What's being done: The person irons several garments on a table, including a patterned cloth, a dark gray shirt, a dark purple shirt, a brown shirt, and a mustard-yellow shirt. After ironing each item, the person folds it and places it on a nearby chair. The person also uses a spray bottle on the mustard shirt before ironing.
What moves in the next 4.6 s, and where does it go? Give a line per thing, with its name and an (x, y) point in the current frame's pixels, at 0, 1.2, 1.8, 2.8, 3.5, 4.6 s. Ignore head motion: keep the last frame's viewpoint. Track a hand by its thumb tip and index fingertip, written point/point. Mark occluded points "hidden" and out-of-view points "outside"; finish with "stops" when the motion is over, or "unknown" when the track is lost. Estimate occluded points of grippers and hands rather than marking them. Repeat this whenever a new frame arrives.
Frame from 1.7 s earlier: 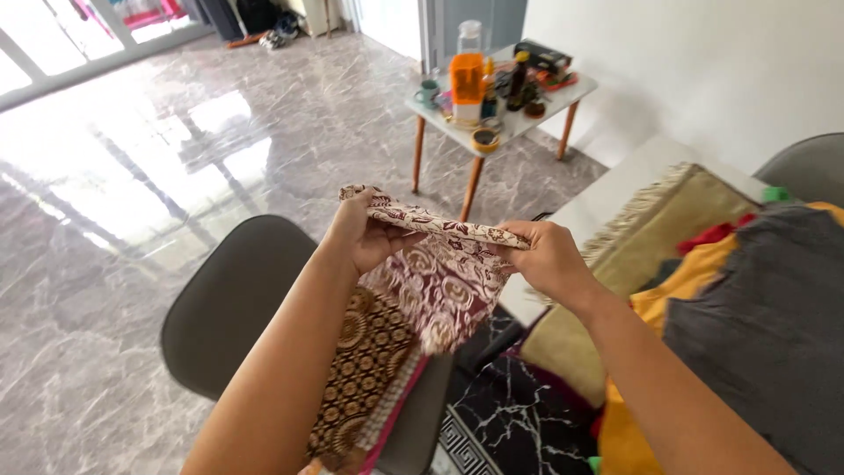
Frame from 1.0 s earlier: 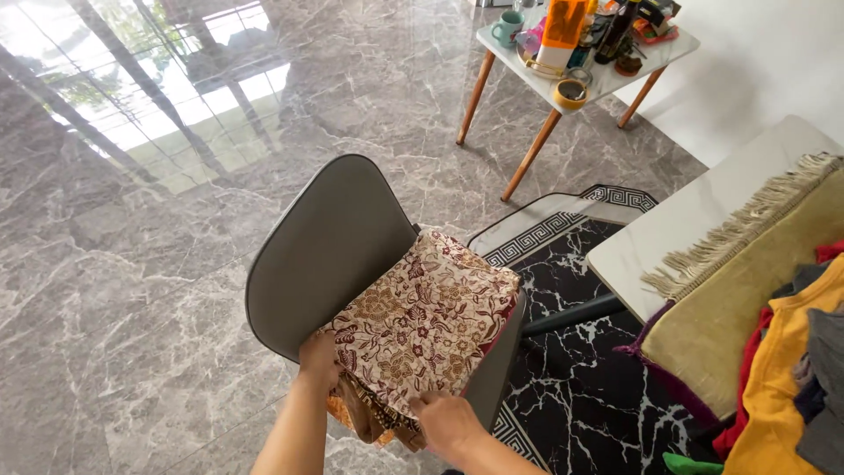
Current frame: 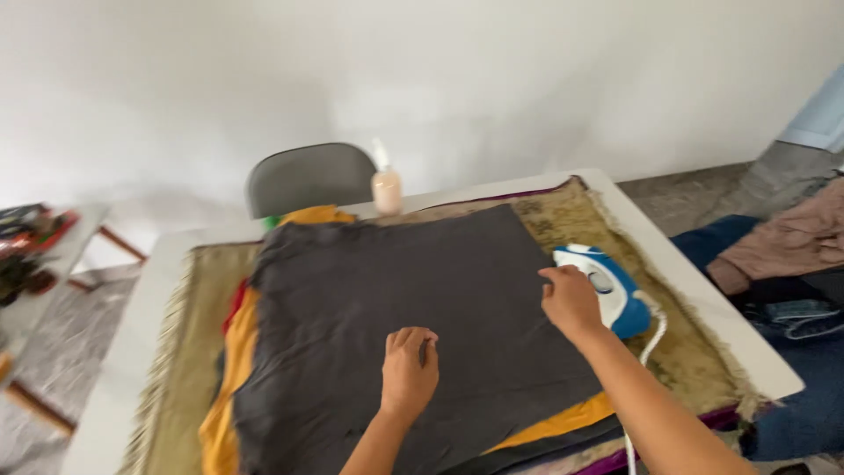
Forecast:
dark gray shirt: (402, 323) (402, 323) (402, 323) (431, 318) (408, 320) (408, 320)
blue and white iron: (607, 286) (425, 256) (298, 286) (341, 395) (493, 398) (524, 241)
left hand: (430, 341)/(433, 336) (334, 310)/(310, 292) (261, 347)/(253, 344) (241, 395)/(216, 402) (362, 412)/(349, 382) (467, 308)/(447, 287)
right hand: (546, 286)/(542, 272) (414, 259)/(421, 234) (289, 290)/(305, 271) (333, 409)/(343, 377) (477, 385)/(506, 370) (510, 231)/(532, 239)

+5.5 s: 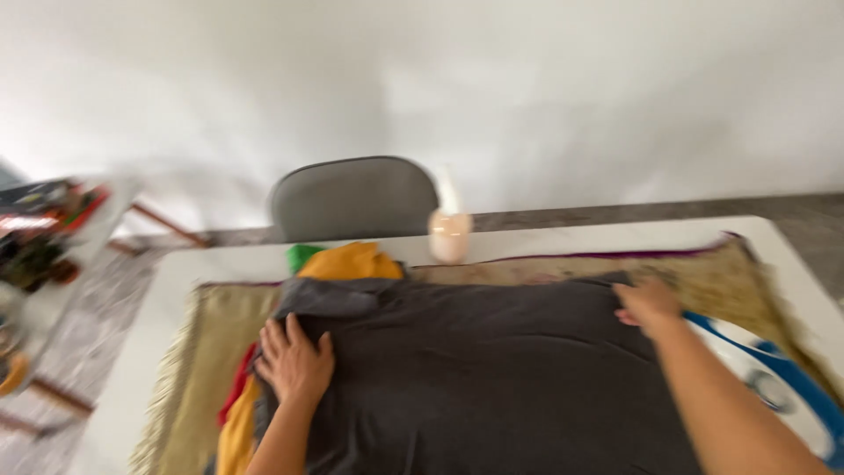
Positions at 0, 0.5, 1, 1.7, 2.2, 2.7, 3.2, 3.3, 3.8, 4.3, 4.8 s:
dark gray shirt: (481, 383) (466, 382) (470, 382) (468, 432) (485, 473) outside (479, 460) stops
dark purple shirt: hidden hidden hidden (483, 307) (483, 307) (435, 349) (432, 342) (430, 338) (459, 340) stops
left hand: (327, 334)/(285, 313) (307, 335)/(277, 324) (308, 319)/(306, 321) (267, 398)/(273, 386) outside/(261, 469) outside (349, 442)/(348, 422) (330, 409)/(333, 399) (392, 388)/(388, 361) (321, 409)/(273, 383) outside
right hand: (617, 286)/(626, 297) (617, 291)/(622, 294) (623, 288)/(631, 287) (699, 350)/(686, 342) (734, 456)/(717, 447) (481, 447)/(472, 423) (450, 364)/(452, 365) (455, 354)/(459, 353) (470, 386)/(461, 363) (504, 445)/(504, 403) outside

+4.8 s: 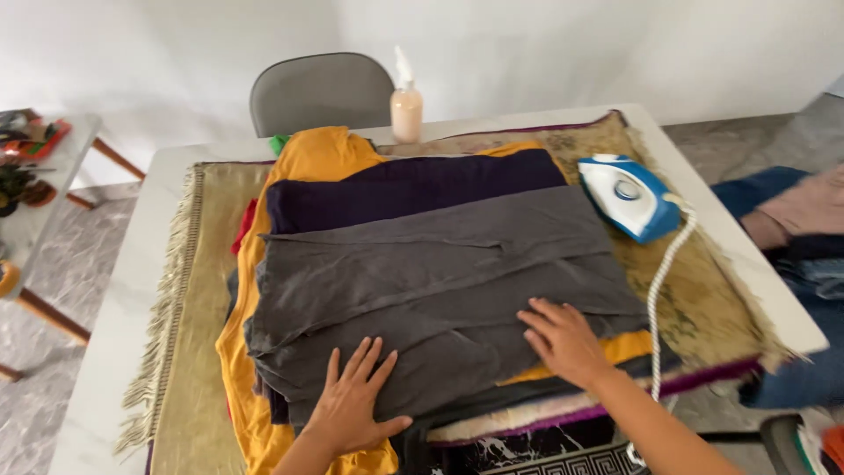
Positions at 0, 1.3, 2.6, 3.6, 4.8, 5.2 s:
dark gray shirt: (442, 297) (440, 281) (428, 243) (422, 238) (358, 265) (289, 235)
left hand: (408, 417)/(396, 352) (384, 345)/(363, 340) (466, 273)/(460, 242) (433, 251)/(455, 262) (283, 273)/(258, 255) (291, 218)/(286, 219)
right hand: (527, 333)/(522, 311) (635, 271)/(638, 270) (468, 253)/(469, 223) (525, 200)/(529, 196) (424, 239)/(443, 237) (300, 208)/(311, 186)

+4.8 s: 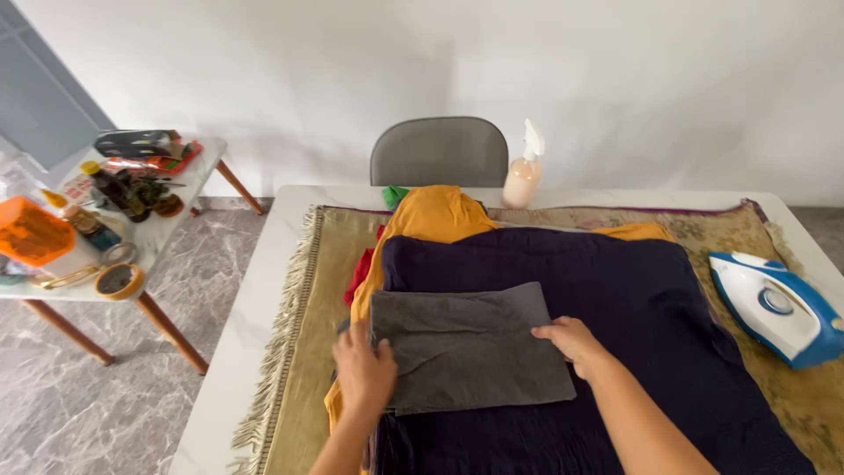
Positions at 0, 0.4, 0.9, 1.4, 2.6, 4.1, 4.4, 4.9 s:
dark gray shirt: (464, 348) (429, 327) (192, 431) outside hidden hidden hidden hidden
dark purple shirt: (587, 317) (587, 317) (587, 317) (587, 317) (587, 317) (550, 314) (549, 311) (566, 298)
left hand: (387, 342)/(366, 319) (439, 313)/(416, 299) (58, 427)/(142, 389) outside (465, 428)/(453, 384) (508, 255)/(507, 254) (497, 243)/(494, 242) (564, 301)/(560, 273)
right hand: (530, 328)/(545, 325) (442, 298)/(451, 273) outside/(273, 393) outside (530, 400)/(508, 364) (644, 259)/(643, 256) (649, 263)/(647, 252) (624, 291)/(621, 271)

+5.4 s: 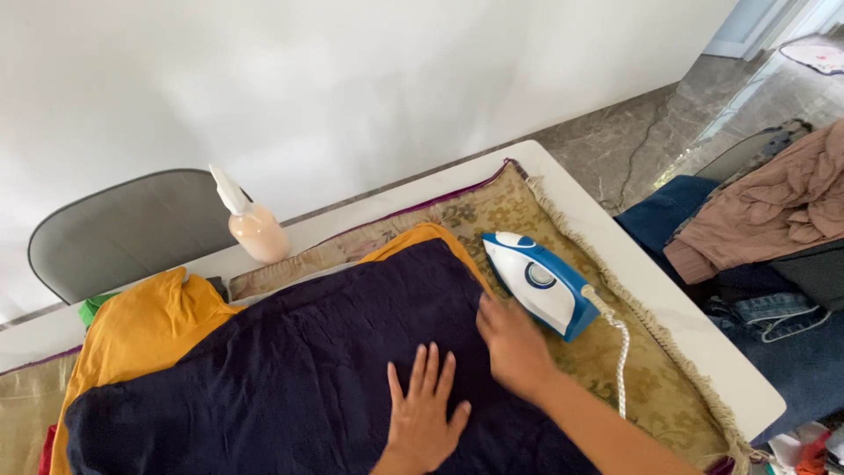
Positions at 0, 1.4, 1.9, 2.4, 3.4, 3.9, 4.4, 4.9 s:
dark purple shirt: (323, 383) (323, 383) (323, 383) (303, 414) (275, 440) outside outside outside
blue and white iron: (539, 280) (453, 273) (348, 319) (278, 362) outside outside outside outside
left hand: (464, 403)/(444, 353) (325, 372)/(300, 344) (231, 406)/(206, 374) (117, 409)/(106, 413) outside outside outside outside
right hand: (496, 333)/(486, 309) (432, 268)/(450, 245) (326, 326)/(336, 294) (261, 383)/(268, 342) outside outside outside outside

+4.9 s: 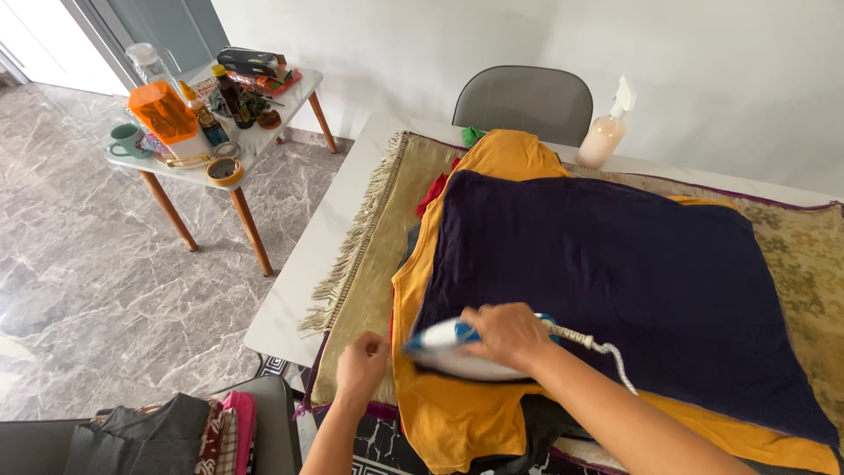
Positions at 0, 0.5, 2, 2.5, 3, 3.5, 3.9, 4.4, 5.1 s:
blue and white iron: (475, 347) (560, 349) (631, 286) (618, 358) (784, 389) (743, 285) (719, 244) (650, 230) (753, 347)
left hand: (386, 344)/(384, 343) (462, 329)/(456, 323) (534, 311)/(527, 285) (527, 313)/(522, 288) (620, 344)/(613, 308) (658, 314)/(650, 275) (640, 313)/(629, 275) (568, 279)/(552, 248) (571, 324)/(554, 288)
right hand: (456, 356)/(474, 326) (543, 338)/(569, 326) (613, 272)/(638, 265) (599, 354)/(623, 338) (769, 349)/(806, 366) (729, 270)/(758, 267) (705, 227)/(730, 219) (636, 220)/(655, 212) (744, 320)/(777, 321)

